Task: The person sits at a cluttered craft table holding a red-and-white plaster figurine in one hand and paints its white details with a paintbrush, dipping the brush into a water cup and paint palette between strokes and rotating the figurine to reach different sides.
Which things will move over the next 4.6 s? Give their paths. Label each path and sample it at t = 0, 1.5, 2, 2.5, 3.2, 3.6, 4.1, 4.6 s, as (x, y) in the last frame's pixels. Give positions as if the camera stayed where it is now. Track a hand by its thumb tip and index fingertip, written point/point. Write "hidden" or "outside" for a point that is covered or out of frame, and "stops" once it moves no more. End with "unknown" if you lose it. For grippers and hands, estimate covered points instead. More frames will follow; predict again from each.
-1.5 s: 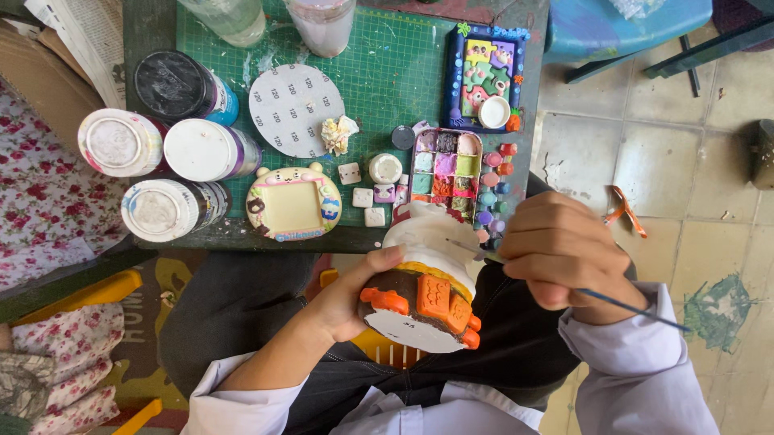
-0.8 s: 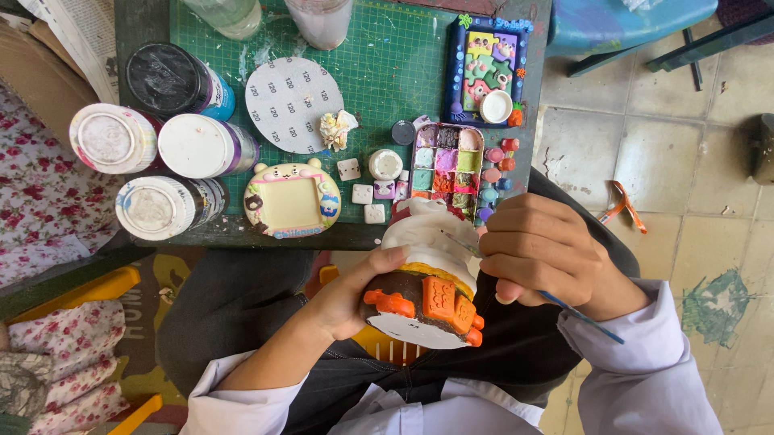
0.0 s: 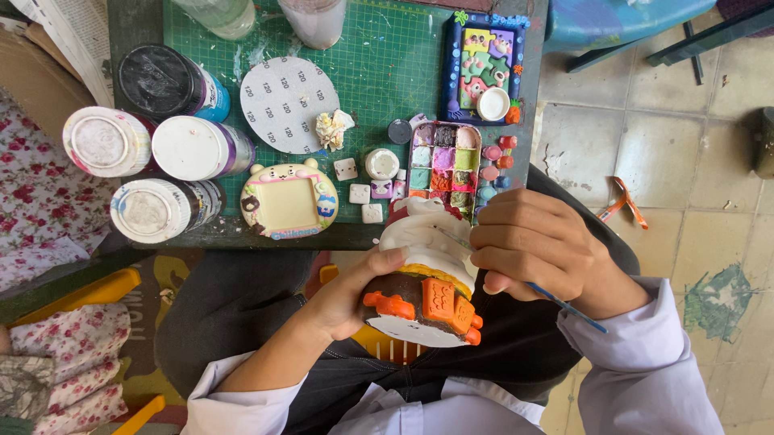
thin blue paintbrush: (527, 285) (536, 301) (519, 250) (483, 220) (489, 224) (482, 241) (487, 257) (453, 174)
left hand: (400, 252)/(449, 248) (401, 252)/(451, 244) (418, 261)/(453, 245) (420, 268)/(451, 251) (420, 268)/(449, 249) (419, 266)/(448, 249) (416, 265)/(449, 249) (424, 264)/(458, 241)
right hand: (476, 280)/(479, 247) (482, 299)/(484, 255) (474, 256)/(485, 240) (449, 231)/(462, 226) (451, 233)/(466, 225) (443, 254)/(458, 237) (446, 271)/(464, 246) (426, 179)/(431, 170)

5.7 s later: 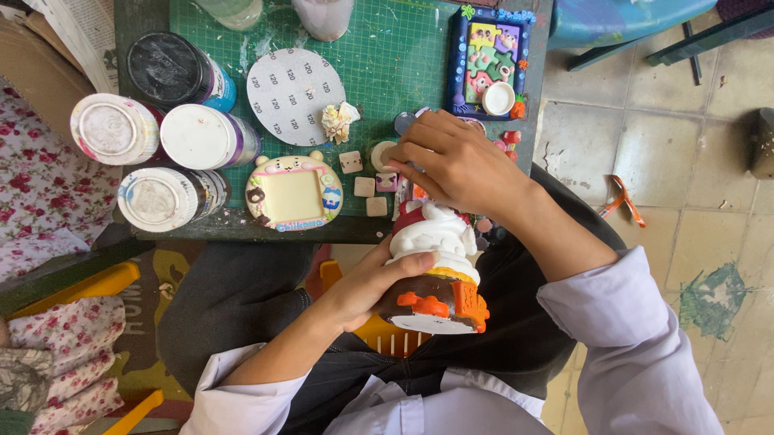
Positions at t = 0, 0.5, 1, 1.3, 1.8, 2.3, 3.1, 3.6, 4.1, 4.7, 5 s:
thin blue paintbrush: (409, 164) (488, 104) (560, 191) (492, 211) (464, 210) (481, 212) (481, 222) (477, 227) (473, 237) (477, 242) (465, 241)
left hand: (425, 257)/(435, 229) (433, 254)/(465, 227) (418, 250)/(459, 235) (427, 258)/(459, 242) (421, 259)/(433, 236) (427, 258)/(449, 240) (428, 256)/(458, 246) (425, 254)/(459, 246) (426, 256)/(459, 244) stops
right hand: (392, 171)/(395, 156) (463, 108)/(455, 123) (530, 218)/(521, 198) (455, 245)/(478, 220) (438, 238)/(463, 219) (447, 238)/(469, 218) (444, 249)/(469, 223) (446, 252)/(468, 222) (446, 261)/(468, 226) (445, 268)/(466, 233) (441, 264)/(460, 231)

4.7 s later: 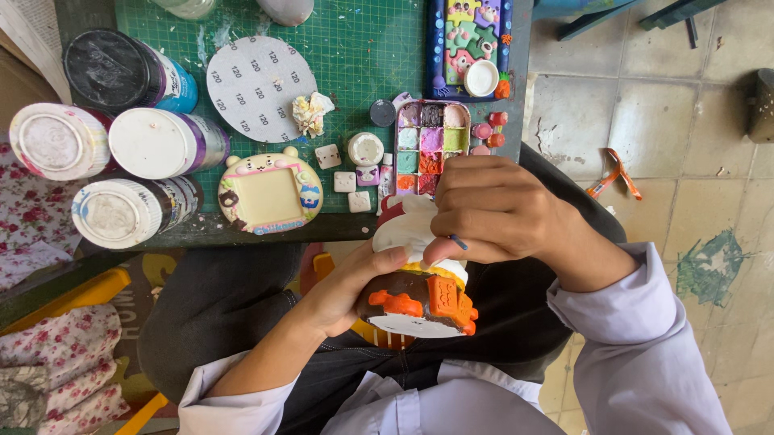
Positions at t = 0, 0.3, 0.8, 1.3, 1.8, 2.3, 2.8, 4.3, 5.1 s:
thin blue paintbrush: (455, 239) (443, 238) (431, 235) (435, 234) (441, 238) (432, 226) (429, 228) (459, 242) (444, 247)
left hand: (403, 250)/(439, 237) (407, 251)/(441, 232) (403, 259)/(425, 230) (403, 258)/(423, 229) (405, 257)/(429, 227) (406, 255)/(427, 231) (407, 255)/(427, 230) (404, 253)/(439, 238) (407, 253)/(439, 237)
right hand: (423, 268)/(443, 230) (418, 264)/(436, 228) (413, 262)/(435, 227) (411, 260)/(436, 223) (415, 260)/(440, 226) (411, 252)/(436, 219) (408, 252)/(433, 221) (425, 271)/(447, 228) (416, 272)/(435, 231)

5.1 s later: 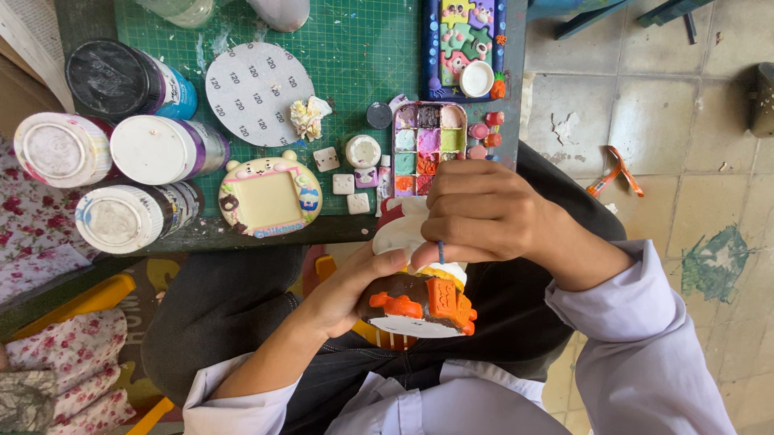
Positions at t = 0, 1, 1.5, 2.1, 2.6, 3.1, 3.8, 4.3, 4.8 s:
thin blue paintbrush: (440, 247) (458, 260) (459, 257) (440, 249) (439, 242) (441, 225) (445, 236) (446, 239) (443, 242)
right hand: (413, 272)/(431, 231) (423, 289)/(436, 238) (423, 288)/(436, 238) (416, 277)/(431, 236) (417, 269)/(430, 229) (418, 253)/(437, 221) (415, 268)/(430, 227) (420, 272)/(435, 232) (415, 276)/(428, 232)

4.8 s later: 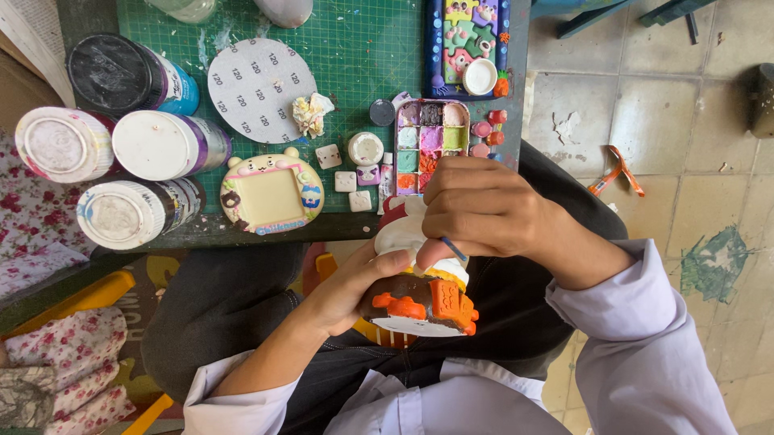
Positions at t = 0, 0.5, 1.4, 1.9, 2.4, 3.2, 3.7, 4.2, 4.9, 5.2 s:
red-and-white plaster figurine with brown and orange base: (418, 268) (422, 273) (421, 271) (422, 268) (421, 268) (418, 260) (414, 259) (411, 247) stops
thin blue paintbrush: (446, 240) (528, 127) (519, 284) (553, 217) (401, 162) (403, 153) (492, 90) (541, 252) (512, 262) (513, 264)
left hand: (406, 253)/(443, 237) (405, 269)/(447, 235) (393, 260)/(448, 242) (406, 255)/(451, 244) (411, 260)/(428, 234) (415, 272)/(414, 210) (410, 268)/(413, 213) (400, 266)/(398, 197) (406, 269)/(404, 201) (404, 269)/(403, 201)
right hand: (418, 275)/(432, 230) (493, 143)/(482, 157) (478, 303)/(469, 254) (493, 209)/(481, 195) (385, 168)/(387, 155) (382, 159)/(386, 145) (474, 90)/(462, 102) (507, 244)/(490, 235) (479, 263)/(467, 242) (478, 256)/(469, 237)

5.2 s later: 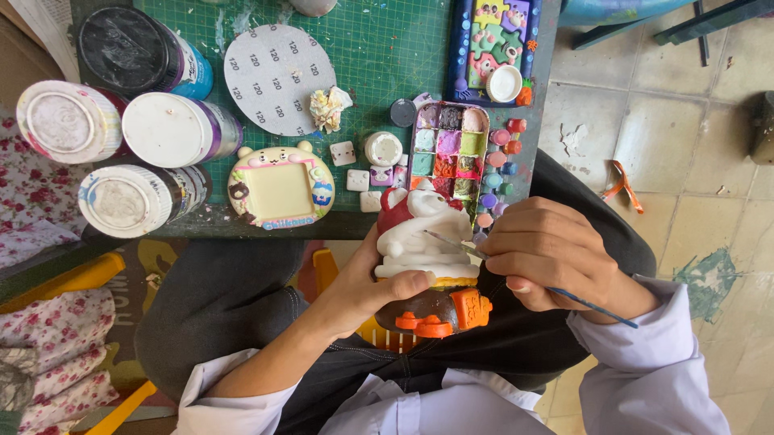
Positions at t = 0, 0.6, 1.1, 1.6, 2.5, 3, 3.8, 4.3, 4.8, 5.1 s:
thin blue paintbrush: (542, 283) (542, 281) (541, 283) (536, 282) (562, 284) (524, 231) (530, 223) (543, 167) (421, 157) (468, 129)
right hand: (505, 273)/(495, 252) (508, 279)/(496, 254) (504, 269)/(500, 249) (493, 275)/(486, 251) (524, 259)/(522, 242) (502, 225)/(492, 222) (512, 212)/(502, 212) (520, 155)/(519, 160) (398, 158)/(409, 150) (442, 126)/(448, 126)

